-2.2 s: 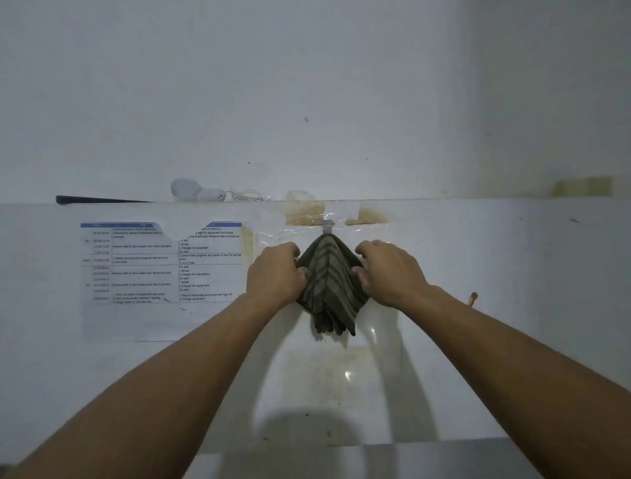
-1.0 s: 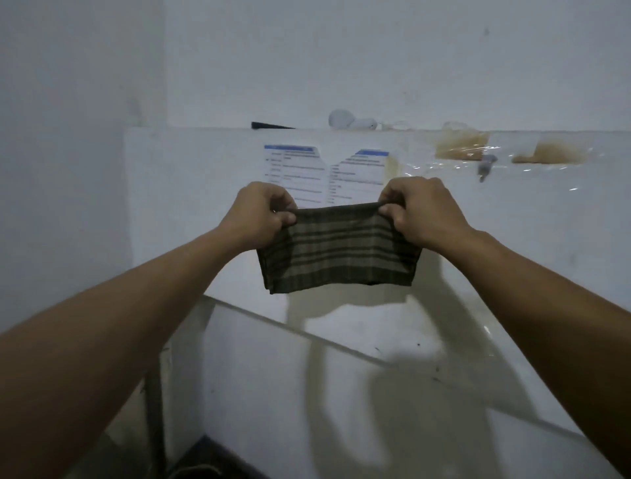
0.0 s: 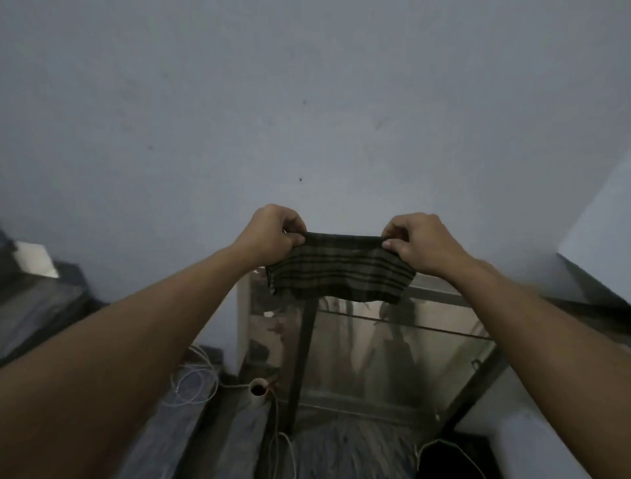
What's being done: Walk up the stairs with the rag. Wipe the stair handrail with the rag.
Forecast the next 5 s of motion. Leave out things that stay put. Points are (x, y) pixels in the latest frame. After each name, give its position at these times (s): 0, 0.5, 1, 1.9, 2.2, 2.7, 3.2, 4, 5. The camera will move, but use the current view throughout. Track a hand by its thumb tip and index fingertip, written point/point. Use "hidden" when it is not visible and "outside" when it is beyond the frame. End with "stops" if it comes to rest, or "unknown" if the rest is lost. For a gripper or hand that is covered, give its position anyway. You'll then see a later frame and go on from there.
green plaid rag: (341, 267) (179, 239) outside hidden hidden hidden hidden hidden hidden
left hand: (302, 236)/(306, 236) (122, 223)/(124, 221) outside unknown
right hand: (384, 244)/(382, 244) (212, 206)/(209, 206) outside outside unknown

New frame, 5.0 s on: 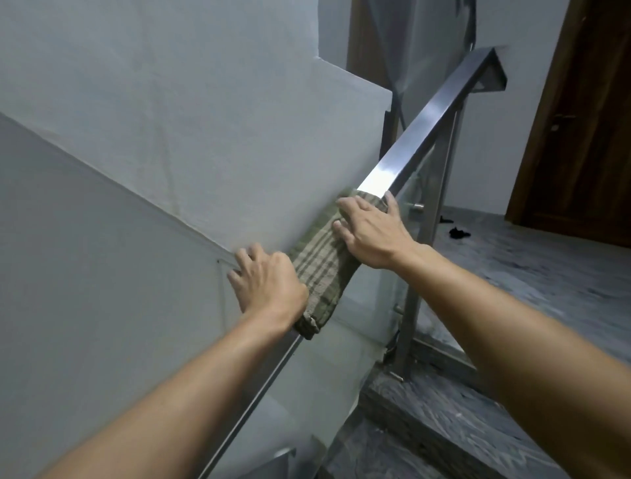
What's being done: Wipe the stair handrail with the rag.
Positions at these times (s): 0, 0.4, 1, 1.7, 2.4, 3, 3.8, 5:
green plaid rag: (325, 262) (325, 248) (292, 296) (216, 397) outside outside outside hidden
left hand: (286, 281)/(279, 273) (331, 287)/(299, 248) (281, 361)/(260, 301) (202, 472)/(163, 409) outside outside outside unknown
right hand: (338, 221)/(337, 203) (343, 234)/(335, 206) (321, 299)/(311, 256) (255, 392)/(228, 337) outside outside unknown

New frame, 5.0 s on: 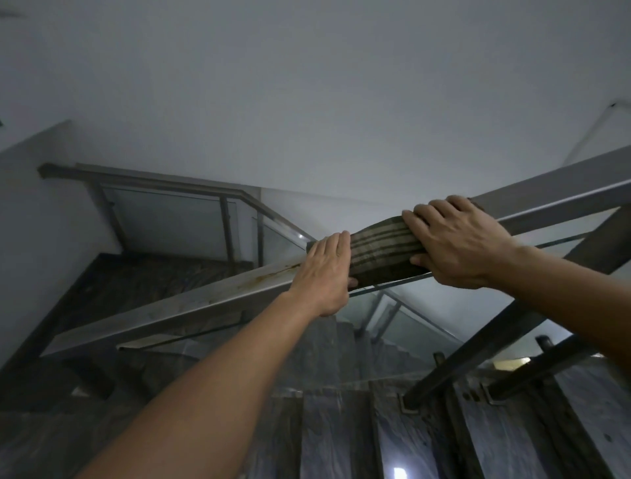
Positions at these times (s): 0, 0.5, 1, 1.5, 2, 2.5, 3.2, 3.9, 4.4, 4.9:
green plaid rag: (382, 252) (324, 267) (292, 278) (251, 290) (198, 305) (146, 322) (85, 339) (63, 346) (66, 351) (57, 358)
left hand: (359, 277)/(351, 228) (304, 295)/(299, 246) (274, 304)/(271, 254) (233, 314)/(233, 273) (186, 330)/(187, 287) (137, 341)/(138, 302) (81, 358)/(79, 323) (67, 362)/(63, 330) (70, 372)/(77, 343) (41, 391)/(62, 375)
right hand: (407, 257)/(407, 216) (345, 273)/(352, 234) (307, 283)/(319, 249) (261, 297)/(278, 264) (204, 312)/(222, 281) (146, 329)/(165, 298) (76, 351)/(99, 322) (51, 359)/(69, 330) (52, 361)/(57, 333) (33, 371)/(45, 354)

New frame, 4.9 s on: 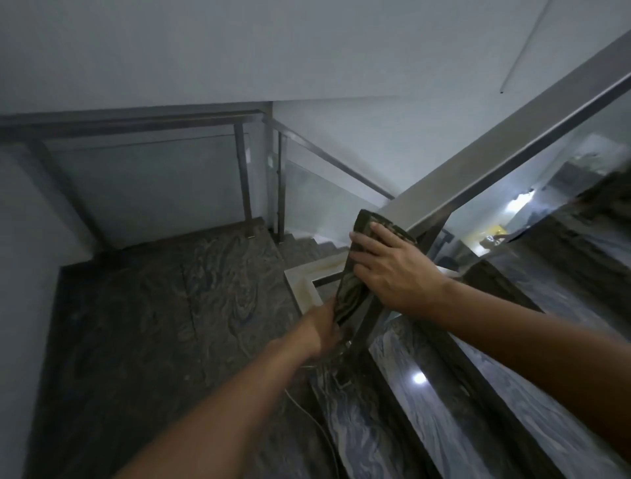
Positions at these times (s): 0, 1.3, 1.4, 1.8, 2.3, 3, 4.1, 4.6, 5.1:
green plaid rag: (357, 269) (335, 240) (338, 238) (337, 252) (329, 286) (324, 295) (304, 296) (302, 289) (310, 279)
left hand: (348, 327)/(342, 305) (310, 229)/(316, 231) (315, 225)/(321, 225) (322, 226)/(325, 230) (322, 261)/(327, 263) (317, 268)/(323, 273) (292, 285)/(312, 276) (311, 275)/(328, 264) (328, 270)/(347, 260)
right hand: (367, 283)/(350, 263) (357, 251)/(372, 254) (364, 249)/(380, 255) (354, 267)/(365, 285) (339, 301)/(345, 324) (336, 317)/(336, 327) (292, 304)/(320, 312) (291, 298)/(303, 300) (284, 286)/(308, 288)

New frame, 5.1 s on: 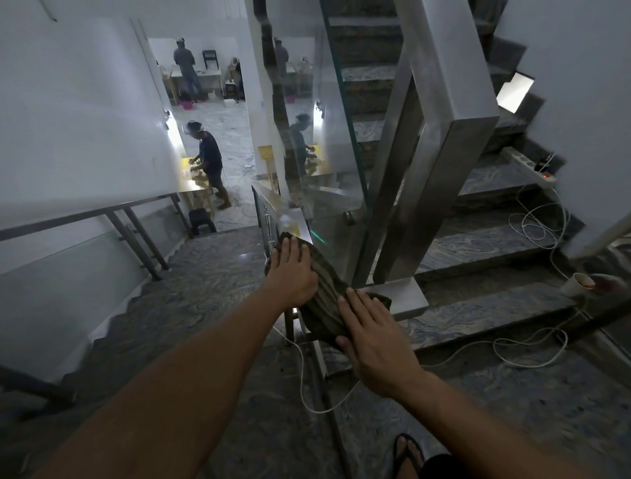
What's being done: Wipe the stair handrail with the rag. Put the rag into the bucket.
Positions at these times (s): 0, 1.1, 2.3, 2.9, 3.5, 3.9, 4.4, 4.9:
green plaid rag: (323, 296) (300, 248) (332, 310) (364, 316) (408, 312) (504, 376) (581, 337) outside
left hand: (313, 268)/(303, 241) (303, 223)/(300, 205) (316, 292)/(307, 285) (344, 353)/(332, 315) (381, 342)/(383, 316) (448, 381)/(456, 366) (530, 356)/(527, 320) outside
right hand: (338, 335)/(343, 300) (286, 285)/(311, 249) (361, 334)/(360, 306) (407, 330)/(397, 293) (444, 320)/(432, 295) (565, 384)/(545, 364) outside outside

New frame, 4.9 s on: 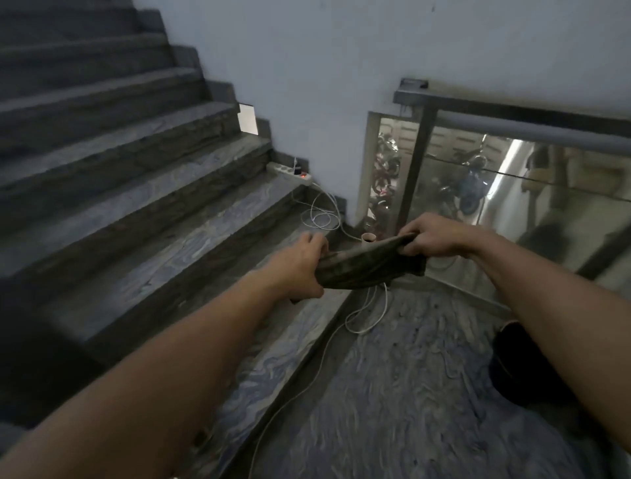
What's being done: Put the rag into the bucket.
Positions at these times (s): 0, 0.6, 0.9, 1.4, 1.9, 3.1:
green plaid rag: (365, 265) (451, 172) (467, 158) (509, 176) (558, 230) (543, 357)
left hand: (325, 288)/(328, 253) (412, 152)/(420, 154) (443, 137)/(443, 142) (477, 164)/(485, 162) (524, 213)/(530, 215) (518, 341)/(520, 344)
right hand: (401, 251)/(400, 256) (480, 154)/(480, 163) (495, 157)/(505, 158) (538, 178)/(540, 178) (588, 238)/(587, 237) (559, 377)/(562, 377)

